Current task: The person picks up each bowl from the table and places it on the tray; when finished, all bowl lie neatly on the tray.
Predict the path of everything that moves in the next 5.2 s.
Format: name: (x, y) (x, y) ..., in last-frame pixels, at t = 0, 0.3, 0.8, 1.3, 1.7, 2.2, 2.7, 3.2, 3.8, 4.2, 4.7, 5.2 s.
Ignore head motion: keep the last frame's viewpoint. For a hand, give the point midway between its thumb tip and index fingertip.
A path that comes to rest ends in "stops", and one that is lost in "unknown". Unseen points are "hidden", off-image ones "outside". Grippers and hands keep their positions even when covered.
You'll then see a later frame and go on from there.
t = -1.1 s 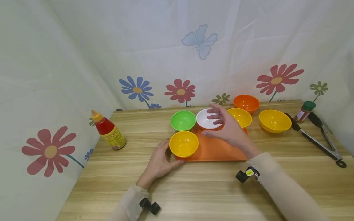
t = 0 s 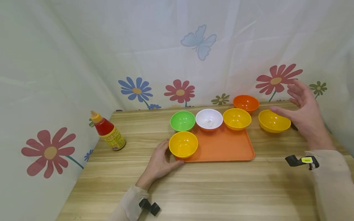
yellow plastic bowl: (274, 122) (274, 122) (274, 122) (274, 122) (274, 122) (274, 121) (274, 120) (270, 114) (257, 113) (245, 116) (233, 121) (218, 133)
right hand: (276, 93) (279, 95) (275, 104) (271, 110) (270, 115) (269, 120) (269, 118) (263, 113) (251, 113) (241, 116) (228, 121) (216, 132)

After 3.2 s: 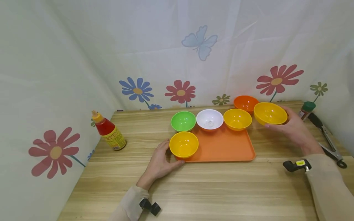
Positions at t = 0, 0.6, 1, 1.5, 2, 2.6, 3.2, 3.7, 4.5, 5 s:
yellow plastic bowl: (270, 115) (257, 114) (246, 116) (233, 122) (219, 133) (213, 143) stops
right hand: (264, 114) (252, 114) (241, 116) (229, 122) (216, 132) (210, 141) (210, 144) (210, 143) (232, 118) (252, 103)

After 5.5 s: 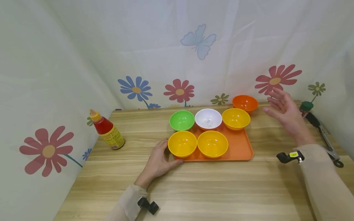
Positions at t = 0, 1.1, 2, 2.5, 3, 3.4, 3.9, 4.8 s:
orange plastic bowl: (245, 104) (245, 104) (245, 104) (244, 103) (245, 103) (249, 101) (261, 95) (268, 102)
right hand: (262, 98) (257, 103) (249, 102) (245, 103) (243, 103) (246, 101) (255, 95) (263, 104)

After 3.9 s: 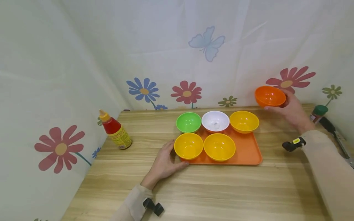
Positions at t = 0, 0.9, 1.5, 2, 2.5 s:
orange plastic bowl: (270, 98) (277, 105) (266, 127) (257, 141) (253, 146)
right hand: (265, 97) (272, 106) (263, 128) (253, 140) (249, 144)

